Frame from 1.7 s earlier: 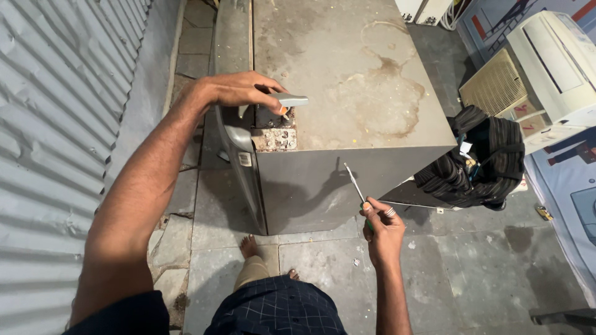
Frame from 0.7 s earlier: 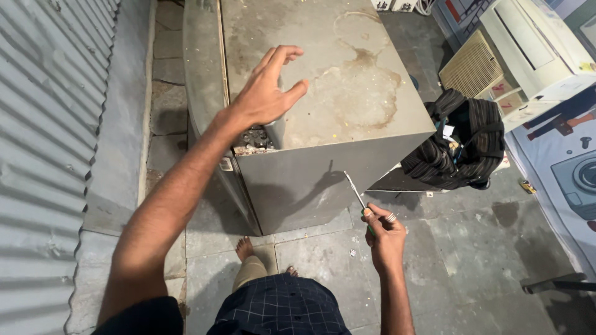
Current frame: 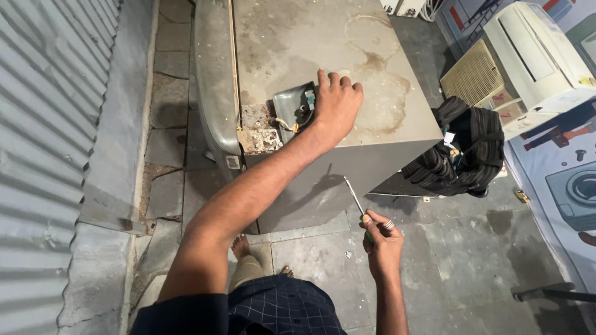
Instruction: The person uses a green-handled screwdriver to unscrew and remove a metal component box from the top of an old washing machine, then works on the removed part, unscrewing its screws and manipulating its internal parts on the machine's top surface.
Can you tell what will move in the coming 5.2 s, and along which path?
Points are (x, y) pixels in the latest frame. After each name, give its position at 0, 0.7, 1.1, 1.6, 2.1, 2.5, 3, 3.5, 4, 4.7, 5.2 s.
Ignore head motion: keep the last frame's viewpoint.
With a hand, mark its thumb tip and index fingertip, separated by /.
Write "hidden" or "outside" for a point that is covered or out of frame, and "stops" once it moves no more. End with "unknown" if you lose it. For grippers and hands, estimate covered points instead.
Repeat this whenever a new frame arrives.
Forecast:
green-handled screwdriver: (361, 212) (303, 277) (301, 290) (306, 297) hidden hidden hidden hidden (317, 236) stops
left hand: (345, 103)/(351, 88) (326, 260)/(334, 249) (304, 276)/(310, 268) (310, 276)/(314, 266) (307, 317)/(307, 307) (310, 318)/(307, 304) (313, 269)/(318, 255) (307, 260)/(313, 249) (308, 246)/(314, 238) (309, 241)/(313, 241) (312, 241)/(305, 241)
right hand: (367, 219)/(366, 213) (311, 283)/(309, 255) (309, 300)/(308, 282) (319, 307)/(305, 274) (331, 316)/(329, 316) (329, 316)/(320, 308) (315, 278)/(312, 265) (318, 268)/(303, 249) (333, 250)/(321, 241) (332, 250)/(310, 241) (321, 251)/(311, 238)

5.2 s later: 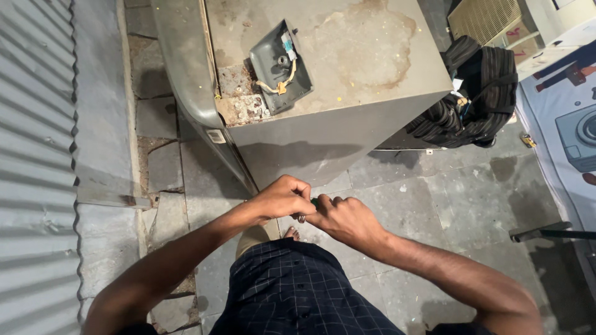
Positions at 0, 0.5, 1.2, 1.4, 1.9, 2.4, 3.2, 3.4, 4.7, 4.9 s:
green-handled screwdriver: (315, 203) (313, 210) (313, 242) (299, 258) hidden hidden hidden hidden (206, 218) hidden
left hand: (311, 210)/(303, 211) (311, 216)/(298, 208) (309, 225)/(310, 215) (307, 230)/(299, 222) (308, 245)/(305, 237) (292, 218)/(301, 221) (238, 203)/(229, 201) (220, 198)/(214, 195) (214, 196)/(224, 189) (222, 211)/(228, 205)
right hand: (321, 219)/(309, 207) (325, 223)/(318, 218) (311, 253)/(314, 236) (309, 267)/(308, 240) (317, 257)/(309, 247) (312, 222)/(298, 222) (248, 211)/(245, 206) (232, 208)/(221, 204) (210, 230)/(213, 203) (230, 230)/(230, 218)

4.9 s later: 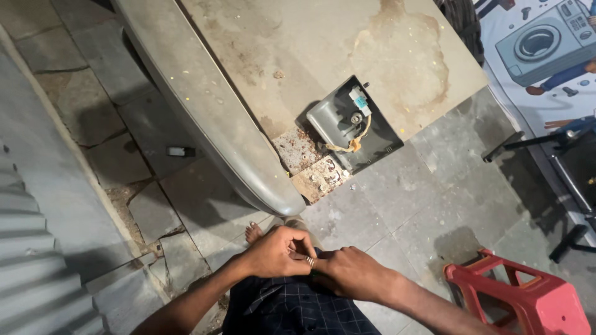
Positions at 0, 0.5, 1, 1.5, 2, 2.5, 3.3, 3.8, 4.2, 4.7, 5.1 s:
left hand: (310, 269)/(310, 260) (309, 266)/(300, 265) (311, 276)/(309, 280) (309, 287)/(303, 292) (304, 256)/(307, 269) (298, 278)/(295, 284) (311, 269)/(315, 257) (313, 277)/(316, 260) (309, 283)/(312, 263) (305, 278)/(310, 262) (306, 281)/(298, 272)
right hand: (321, 282)/(315, 270) (322, 277)/(313, 273) (326, 280)/(288, 286) (325, 286)/(291, 289) (324, 266)/(288, 266) (314, 278)/(276, 286) (323, 290)/(306, 264) (322, 288)/(300, 262) (319, 291)/(295, 268) (319, 286)/(303, 270) (321, 291)/(308, 280)

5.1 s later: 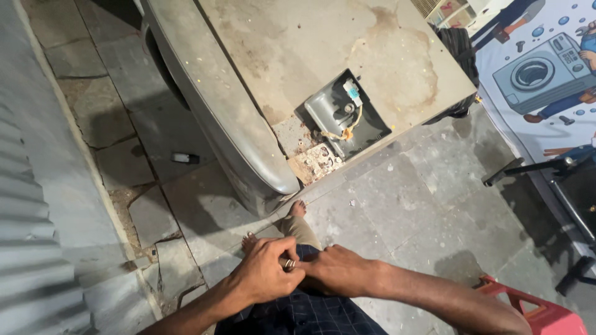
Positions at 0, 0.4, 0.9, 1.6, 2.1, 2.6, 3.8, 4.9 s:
green-handled screwdriver: hidden hidden hidden (404, 267) (482, 256) hidden hidden (522, 122)
left hand: (298, 268)/(291, 259) (293, 283)/(282, 276) (303, 287)/(299, 285) (404, 259)/(398, 249) (468, 257)/(456, 247) (483, 252)/(476, 241) (475, 227)/(472, 220) (504, 122)/(496, 122)
right hand: (314, 283)/(301, 272) (315, 286)/(302, 282) (313, 291)/(303, 288) (413, 276)/(398, 261) (491, 266)/(474, 254) (492, 252)/(461, 240) (507, 221)/(488, 218) (535, 122)/(520, 120)

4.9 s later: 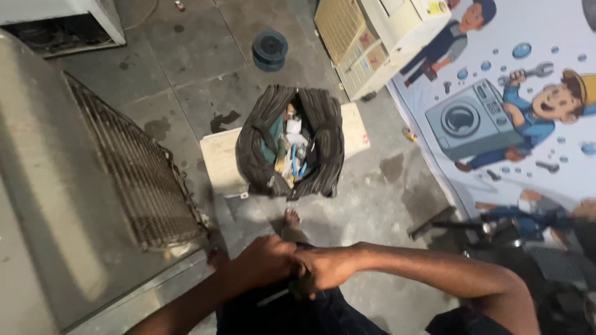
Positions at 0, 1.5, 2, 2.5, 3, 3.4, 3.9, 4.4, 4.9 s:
green-handled screwdriver: (289, 290) (330, 184) (356, 161) (391, 106) (371, 94) (361, 99) (362, 154) (284, 221) outside
left hand: (294, 267)/(289, 262) (304, 183)/(306, 176) (344, 151)/(344, 147) (379, 93)/(377, 96) (370, 107)/(358, 108) (325, 166)/(322, 159) (295, 249)/(296, 254) (246, 325)/(248, 322) outside
right hand: (301, 294)/(294, 280) (317, 190)/(318, 192) (346, 155)/(338, 156) (373, 95)/(370, 102) (355, 81)/(354, 89) (349, 88)/(350, 95) (350, 153)/(355, 160) (278, 247)/(282, 244) outside

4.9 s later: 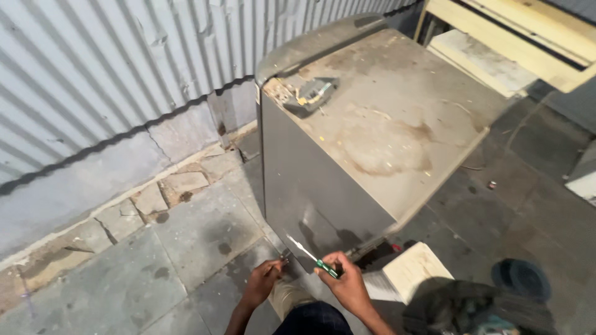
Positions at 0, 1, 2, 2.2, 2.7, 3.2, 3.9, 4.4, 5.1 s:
green-handled screwdriver: (316, 260) (342, 113) (362, 106) (360, 107) (357, 103) (356, 104) (357, 103) (360, 101) (360, 91)
grey component box with switch and wires: (311, 96) (305, 81) (313, 89) (314, 91) (312, 87) (313, 89) (313, 90) (315, 83) (315, 79)
left hand: (287, 254)/(291, 250) (285, 97)/(297, 80) (318, 75)/(331, 75) (317, 79)/(331, 75) (316, 79)/(334, 73) (317, 81)/(335, 77) (317, 83)/(335, 77) (321, 74)/(337, 61) (322, 78)/(337, 61)
right hand: (315, 268)/(321, 259) (306, 121)/(330, 108) (342, 114)/(351, 110) (341, 114)/(350, 111) (338, 110)/(347, 106) (338, 110)/(349, 106) (339, 108)/(350, 105) (340, 105)/(352, 104) (344, 97)/(353, 94)

